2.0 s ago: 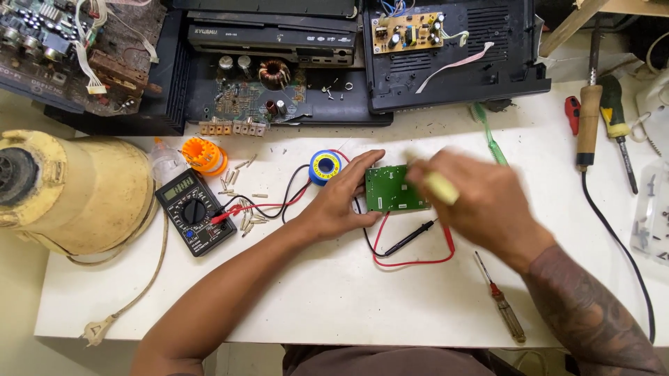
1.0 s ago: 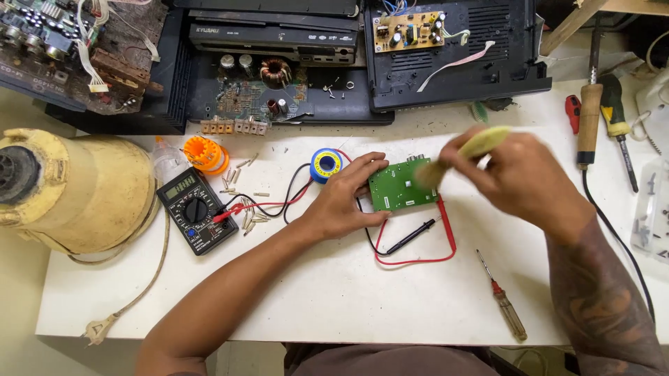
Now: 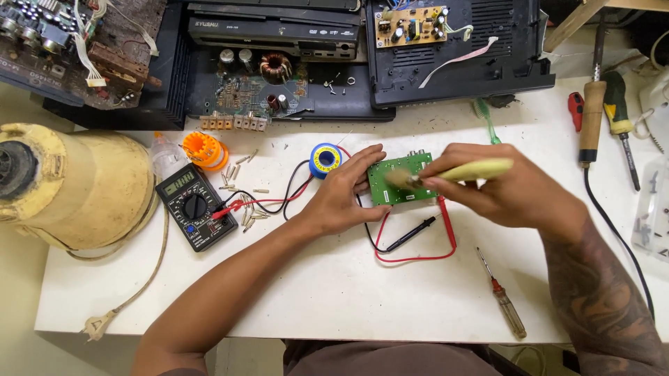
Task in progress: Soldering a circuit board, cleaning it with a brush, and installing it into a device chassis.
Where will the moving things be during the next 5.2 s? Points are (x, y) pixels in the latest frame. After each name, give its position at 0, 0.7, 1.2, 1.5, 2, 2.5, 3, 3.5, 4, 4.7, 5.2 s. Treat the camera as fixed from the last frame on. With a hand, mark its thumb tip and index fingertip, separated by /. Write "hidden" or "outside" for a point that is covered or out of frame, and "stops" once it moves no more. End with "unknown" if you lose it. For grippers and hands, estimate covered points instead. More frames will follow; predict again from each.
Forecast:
green circuit board: (401, 180) (401, 175) (401, 177) (399, 177) (402, 178) (401, 177) (408, 177) (409, 168) (385, 157) (396, 178) (396, 172)
yellow-handled paintbrush: (450, 174) (419, 196) (471, 150) (427, 182) (468, 141) (463, 166) (576, 144) (538, 168) (488, 201) (499, 189) (490, 200)
left hand: (389, 211)/(385, 153) (386, 212)/(383, 152) (387, 209)/(379, 140) (386, 209)/(377, 139) (384, 208)/(381, 144) (391, 208)/(387, 152) (369, 170)/(392, 153) (381, 192)/(400, 186) (371, 189)/(404, 165) (383, 210)/(415, 184) (381, 206)/(413, 183)
right hand: (430, 190)/(419, 178) (399, 208)/(393, 197) (450, 153)/(452, 140) (404, 192)/(397, 177) (447, 142)/(451, 135) (440, 181)/(437, 172) (588, 136)/(572, 125) (500, 160)/(501, 147) (458, 211)/(449, 199) (464, 192)/(467, 176) (454, 194)/(456, 184)

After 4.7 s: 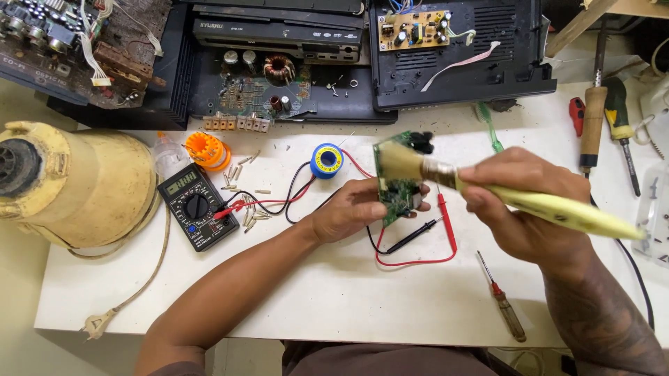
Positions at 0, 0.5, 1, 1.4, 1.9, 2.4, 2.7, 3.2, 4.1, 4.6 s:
green circuit board: (398, 180) (398, 174) (382, 161) (378, 151) (392, 163) (390, 163) (388, 158) (392, 162) (388, 169) (382, 162)
yellow-handled paintbrush: (502, 192) (493, 203) (485, 202) (466, 223) (467, 212) (524, 185) (517, 199) (517, 213) stops
black device chassis with power board: (460, 54) (460, 54) (460, 54) (460, 54) (460, 54) (460, 54) (460, 54) (460, 54) (463, 32) (504, 29)
left hand: (385, 212)/(417, 187) (383, 208)/(415, 185) (376, 194)/(407, 166) (367, 180)/(399, 152) (380, 189)/(409, 179) (378, 186)/(406, 168) (382, 185)/(406, 163) (400, 204)/(401, 157) (401, 202)/(392, 163) (394, 189)/(400, 180)
right hand: (466, 195)/(470, 179) (456, 197)/(458, 186) (446, 203)/(443, 190) (434, 224)/(434, 216) (429, 227)/(428, 203) (493, 181)/(528, 195) (482, 189)/(521, 162) (480, 130)/(496, 84) (488, 95)/(482, 83) (537, 95)/(533, 81)

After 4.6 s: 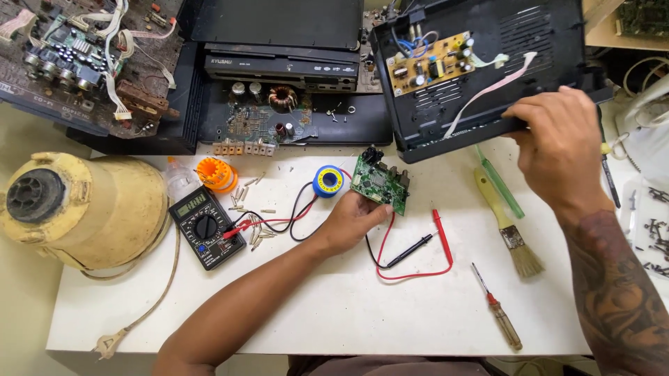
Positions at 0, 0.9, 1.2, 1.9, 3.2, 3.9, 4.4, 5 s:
green circuit board: (380, 183) (378, 187) (373, 191) (358, 194) (381, 162) stops
black device chassis with power board: (483, 71) (525, 127) (513, 128) (495, 146) (485, 124) (479, 142) (469, 133) (452, 114)
red multimeter probe: (441, 235) (441, 235) (441, 235) (441, 235) (430, 228) (255, 245) (312, 232) (312, 232)
black multimeter probe: (410, 251) (410, 251) (410, 251) (410, 251) hidden (269, 237) (281, 235) (281, 235)
left hand: (392, 207)/(397, 199) (384, 205)/(388, 208) (371, 206)/(382, 195) (359, 203)/(356, 170) (439, 308)/(461, 264) (320, 286)/(299, 274) (363, 183)/(360, 159) (360, 145)/(370, 131)
right hand: (517, 121)/(513, 110) (549, 202)/(541, 189) (542, 202)/(530, 187) (533, 224)/(517, 200) (506, 189)/(503, 173) (513, 211)/(499, 192) (506, 207)/(489, 184) (437, 233)/(446, 228)

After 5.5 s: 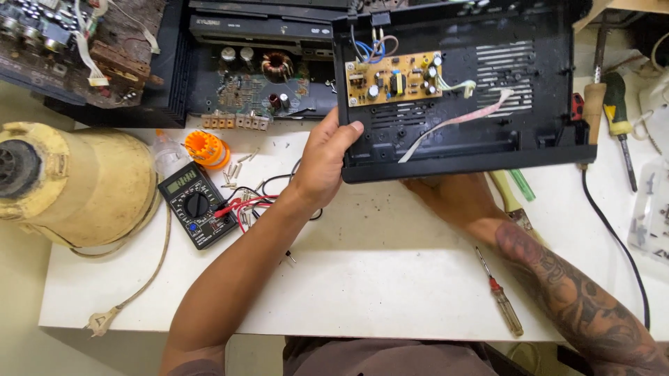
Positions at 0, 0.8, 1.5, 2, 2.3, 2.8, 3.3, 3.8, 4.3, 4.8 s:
green circuit board: (420, 190) (467, 256) (547, 158) (526, 154) (508, 142) (454, 169) (443, 155) (437, 141) (475, 179) (433, 168)
black device chassis with power board: (460, 92) (454, 163) (425, 215) (440, 209) (430, 199) (406, 194) (406, 194) (406, 194) (399, 191) (400, 193)
left hand: (361, 122)/(368, 110) (353, 185)/(364, 166) (350, 223)/(363, 207) (377, 229)/(353, 181) (366, 216)/(342, 171) (385, 226)/(371, 160) (411, 166)/(412, 123) (410, 157)/(411, 112) (397, 162)/(395, 134) (392, 185)/(386, 170)
right hand: (395, 176)/(416, 159) (453, 271)/(469, 242) (544, 194)/(561, 160) (532, 186)/(538, 162) (515, 173)/(521, 151) (461, 207)/(478, 146) (455, 194)/(454, 126) (452, 168)/(448, 113) (483, 172)/(466, 157) (442, 165)/(436, 144)

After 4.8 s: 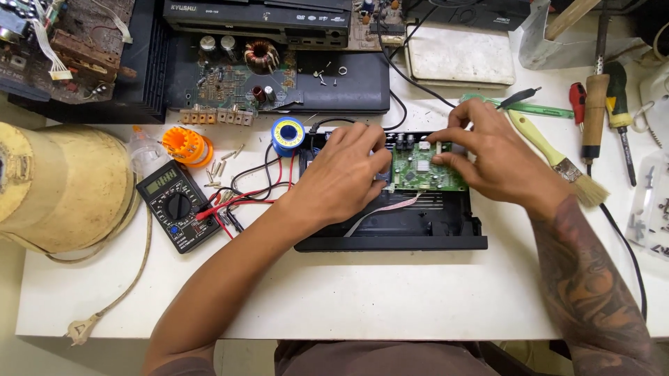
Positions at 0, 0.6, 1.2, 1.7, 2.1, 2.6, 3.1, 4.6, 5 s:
green circuit board: (426, 166) (412, 167) (405, 168) (402, 170) (400, 167) (414, 164) (413, 164) (414, 157) (414, 158)
left hand: (383, 184)/(377, 167) (386, 151)/(394, 130) (386, 152)/(385, 139) (387, 152)/(384, 143) (385, 147)/(389, 130) (387, 156)/(397, 135) (387, 143)/(393, 137) (386, 142)/(388, 128) (384, 144)/(386, 127)
right hand: (436, 162)/(430, 139) (426, 156)/(427, 142) (408, 157)/(413, 141) (403, 155)/(408, 144) (404, 145)/(411, 141) (456, 169)/(458, 151) (450, 173)/(447, 151) (425, 145)/(434, 126) (426, 146)/(435, 126)

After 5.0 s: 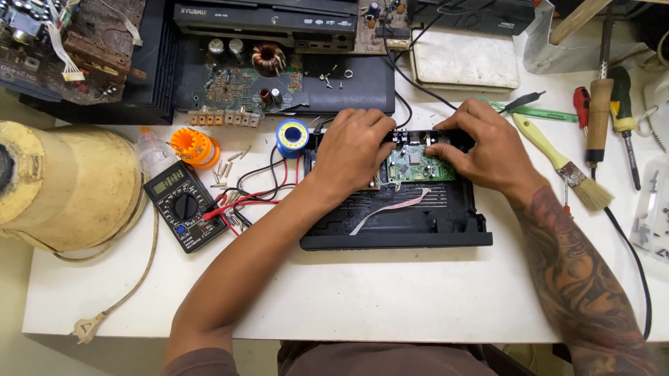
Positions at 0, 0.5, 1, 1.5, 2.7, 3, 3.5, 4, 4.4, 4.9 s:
left hand: (389, 146)/(392, 130) (393, 148)/(393, 127) (396, 150)/(400, 133) (398, 154)/(394, 140) (355, 128)/(362, 91) (308, 100)/(320, 73) (315, 77)/(336, 65) (323, 75)/(333, 75) (320, 70)/(334, 68) (363, 84)/(365, 66)
right hand: (431, 149)/(440, 129) (430, 146)/(435, 128) (435, 152)/(442, 135) (461, 173)/(458, 152) (489, 148)/(488, 128) (500, 128)/(505, 115) (496, 142)/(499, 124) (487, 147)/(488, 133) stops

